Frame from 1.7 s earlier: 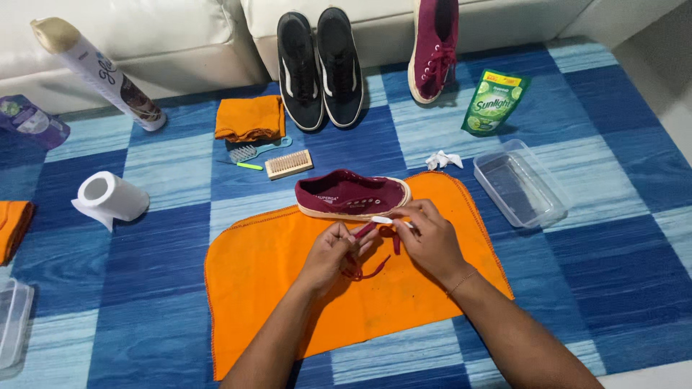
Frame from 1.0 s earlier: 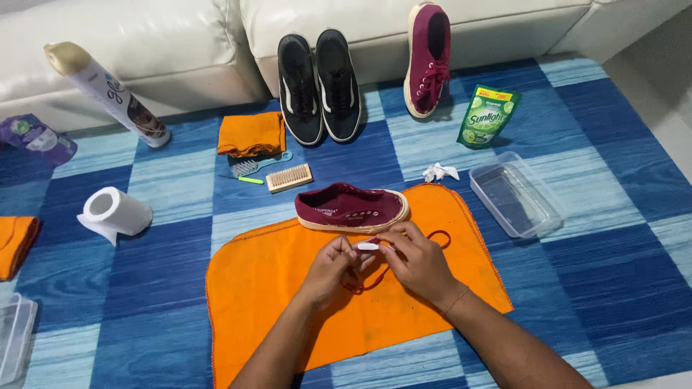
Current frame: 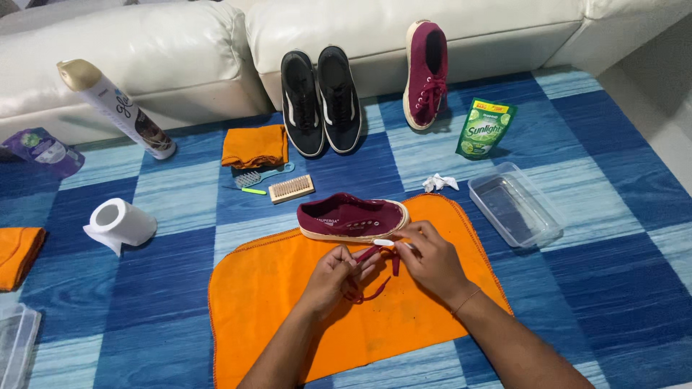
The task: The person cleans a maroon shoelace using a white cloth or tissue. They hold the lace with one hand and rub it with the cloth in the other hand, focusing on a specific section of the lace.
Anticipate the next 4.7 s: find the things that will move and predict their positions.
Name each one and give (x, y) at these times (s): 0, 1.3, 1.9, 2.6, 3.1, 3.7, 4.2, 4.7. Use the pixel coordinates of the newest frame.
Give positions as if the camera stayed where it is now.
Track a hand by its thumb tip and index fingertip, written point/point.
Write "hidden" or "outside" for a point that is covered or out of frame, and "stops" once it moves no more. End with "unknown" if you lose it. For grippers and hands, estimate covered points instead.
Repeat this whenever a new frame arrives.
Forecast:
small white cleaning brush: (387, 243) (359, 253) (372, 253) (372, 253) (371, 255) (388, 237) (388, 237) (384, 243)
right hand: (395, 244)/(395, 234) (371, 250)/(366, 245) (385, 251)/(383, 248) (385, 251)/(381, 250) (382, 253)/(379, 249) (401, 238)/(398, 235) (400, 238)/(397, 234) (395, 242)/(393, 239)

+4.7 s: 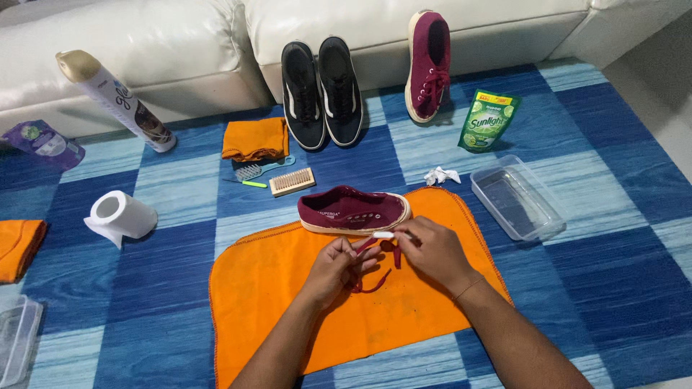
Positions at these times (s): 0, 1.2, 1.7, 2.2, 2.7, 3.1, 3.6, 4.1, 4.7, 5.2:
right hand: (397, 234)/(395, 230) (388, 242)/(386, 243) (389, 240)/(389, 236) (399, 232)/(397, 228) (398, 231)/(398, 230) (397, 231)/(398, 230) (393, 236)/(393, 233) (398, 231)/(398, 228) (404, 226)/(405, 223) (395, 232)/(395, 232)

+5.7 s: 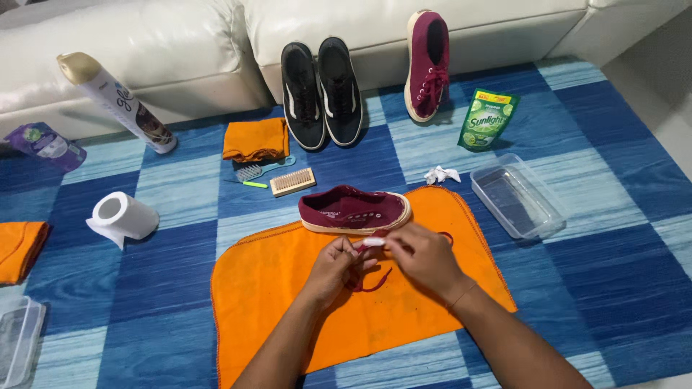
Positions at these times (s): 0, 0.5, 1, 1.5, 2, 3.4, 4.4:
maroon shoelace: (358, 271) (366, 266) (371, 273) (372, 262) (372, 262) (358, 270) (359, 270)
small white cleaning brush: (376, 242) (389, 234) (389, 256) (399, 247) (401, 246) (380, 240) (379, 240)
left hand: (357, 258)/(350, 263) (362, 254)/(357, 256) (368, 265)/(370, 263) (367, 258)/(362, 260) (367, 256)/(369, 260) (358, 256)/(352, 258) (359, 257)/(355, 260)
right hand: (385, 243)/(387, 241) (381, 246)/(383, 234) (388, 260)/(373, 251) (392, 246)/(386, 240) (389, 246)/(384, 239) (386, 241)/(378, 235) (382, 241)/(374, 235)

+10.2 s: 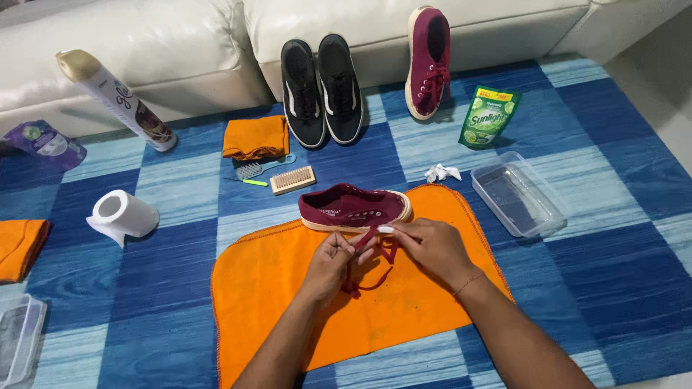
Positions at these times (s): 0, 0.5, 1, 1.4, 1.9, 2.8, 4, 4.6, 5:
small white cleaning brush: (387, 230) (382, 233) (380, 234) (377, 237) (371, 245) (371, 244) (367, 250) (377, 238) (380, 235)
right hand: (395, 232)/(389, 226) (389, 234)/(380, 227) (387, 236)/(377, 228) (385, 239)/(376, 232) (379, 247)/(372, 240) (381, 246)/(369, 238) (377, 251)/(367, 244) (384, 240)/(374, 232) (387, 236)/(379, 229)

